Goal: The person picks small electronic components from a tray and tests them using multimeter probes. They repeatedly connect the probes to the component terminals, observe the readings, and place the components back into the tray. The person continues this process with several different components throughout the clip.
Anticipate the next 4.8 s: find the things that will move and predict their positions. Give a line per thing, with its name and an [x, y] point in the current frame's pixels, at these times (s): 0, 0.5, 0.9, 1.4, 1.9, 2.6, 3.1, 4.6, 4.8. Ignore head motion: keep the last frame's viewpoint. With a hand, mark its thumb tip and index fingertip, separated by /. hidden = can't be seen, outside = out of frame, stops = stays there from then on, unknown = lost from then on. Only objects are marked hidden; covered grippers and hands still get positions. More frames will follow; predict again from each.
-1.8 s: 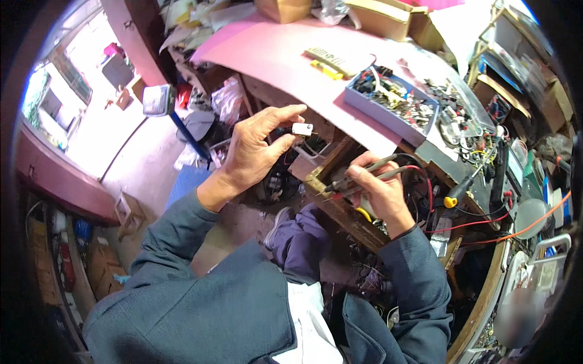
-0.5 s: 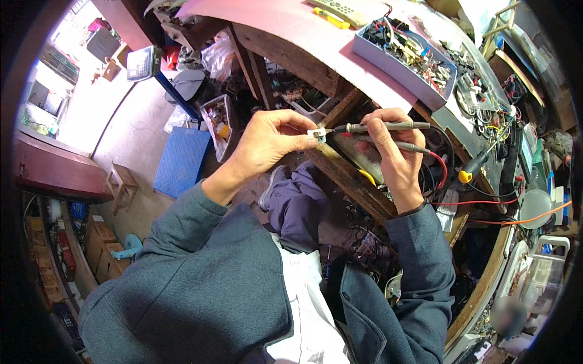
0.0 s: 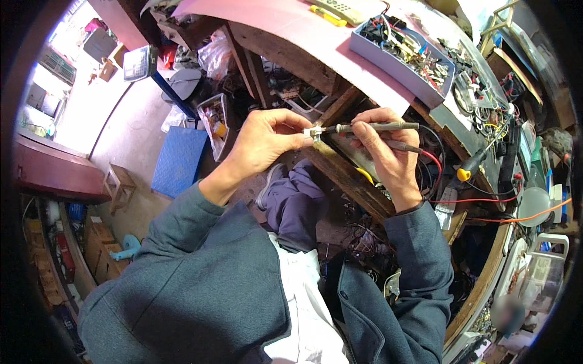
small white switch: [312, 133] [309, 136] [303, 132] [301, 127] [302, 126] [299, 127] [308, 125] hidden hidden
pair of red and black multimeter probes: [378, 135] [374, 139] [368, 135] [369, 136] [373, 136] [370, 135] [376, 137] [355, 133] [357, 132]
left hand: [311, 140]/[311, 129] [305, 142]/[306, 132] [298, 135]/[300, 120] [295, 133]/[297, 119] [296, 133]/[299, 119] [293, 130]/[294, 114] [303, 131]/[304, 119] [451, 33]/[450, 33] [453, 38]/[453, 37]
right hand: [357, 126]/[357, 124] [346, 132]/[349, 130] [340, 130]/[346, 127] [340, 130]/[350, 127] [343, 130]/[353, 127] [341, 129]/[350, 126] [346, 129]/[351, 125] [334, 132]/[344, 134] [335, 132]/[345, 133]

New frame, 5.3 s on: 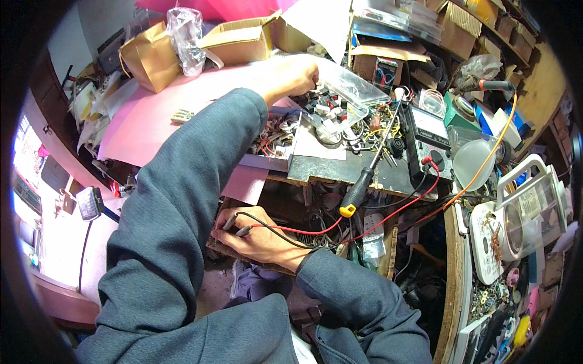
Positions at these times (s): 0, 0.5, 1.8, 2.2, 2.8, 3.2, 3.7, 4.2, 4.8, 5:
small black microswitch: hidden hidden hidden hidden [304, 95] [225, 127] [189, 226] [207, 227] [214, 231] [213, 234]
pair of red and black multimeter probes: [236, 227] [236, 227] [236, 226] [235, 226] [237, 225] [248, 216] [244, 219] [246, 215] [245, 218] [244, 219]
left hand: [311, 80]/[313, 76] [311, 85]/[317, 82] [319, 121]/[323, 119] [322, 122]/[325, 119] [327, 87]/[323, 89] [208, 123]/[228, 114] [179, 225]/[193, 213] [194, 227]/[208, 219] [203, 230]/[214, 224] [204, 233]/[214, 226]
right hand: [217, 235]/[227, 230] [218, 235]/[225, 230] [217, 234]/[224, 229] [218, 233]/[225, 229] [218, 233]/[224, 229] [222, 226]/[225, 227] [236, 208]/[236, 212] [235, 206]/[234, 210] [230, 212]/[233, 217] [230, 213]/[233, 219]

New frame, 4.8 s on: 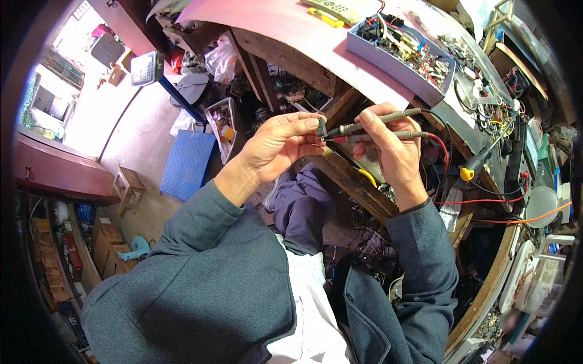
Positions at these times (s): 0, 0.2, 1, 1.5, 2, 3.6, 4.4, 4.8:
small black microswitch: [322, 127] [320, 130] [307, 126] [309, 126] [309, 126] [307, 128] [307, 128] [322, 131]
left hand: [311, 121]/[324, 119] [311, 124]/[323, 122] [299, 115]/[309, 115] [304, 117]/[312, 117] [303, 116]/[312, 117] [302, 118]/[312, 118] [303, 121]/[317, 118] [310, 124]/[324, 122]
right hand: [366, 115]/[361, 122] [365, 116]/[360, 123] [355, 114]/[351, 123] [352, 114]/[349, 124] [352, 113]/[349, 123] [351, 117]/[349, 125] [350, 115]/[346, 123] [362, 117]/[356, 123]

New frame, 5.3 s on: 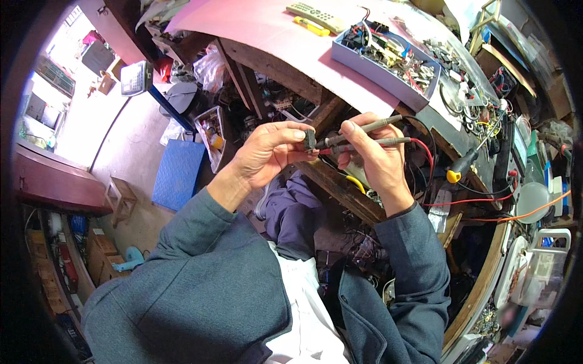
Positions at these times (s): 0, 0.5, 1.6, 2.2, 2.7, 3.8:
small black microswitch: [310, 140] [307, 142] [296, 140] [299, 137] [304, 131] [312, 143]
left hand: [299, 133]/[311, 131] [297, 135]/[310, 131] [288, 132]/[301, 128] [292, 131]/[302, 128] [295, 125]/[307, 119] [299, 154]/[307, 142]

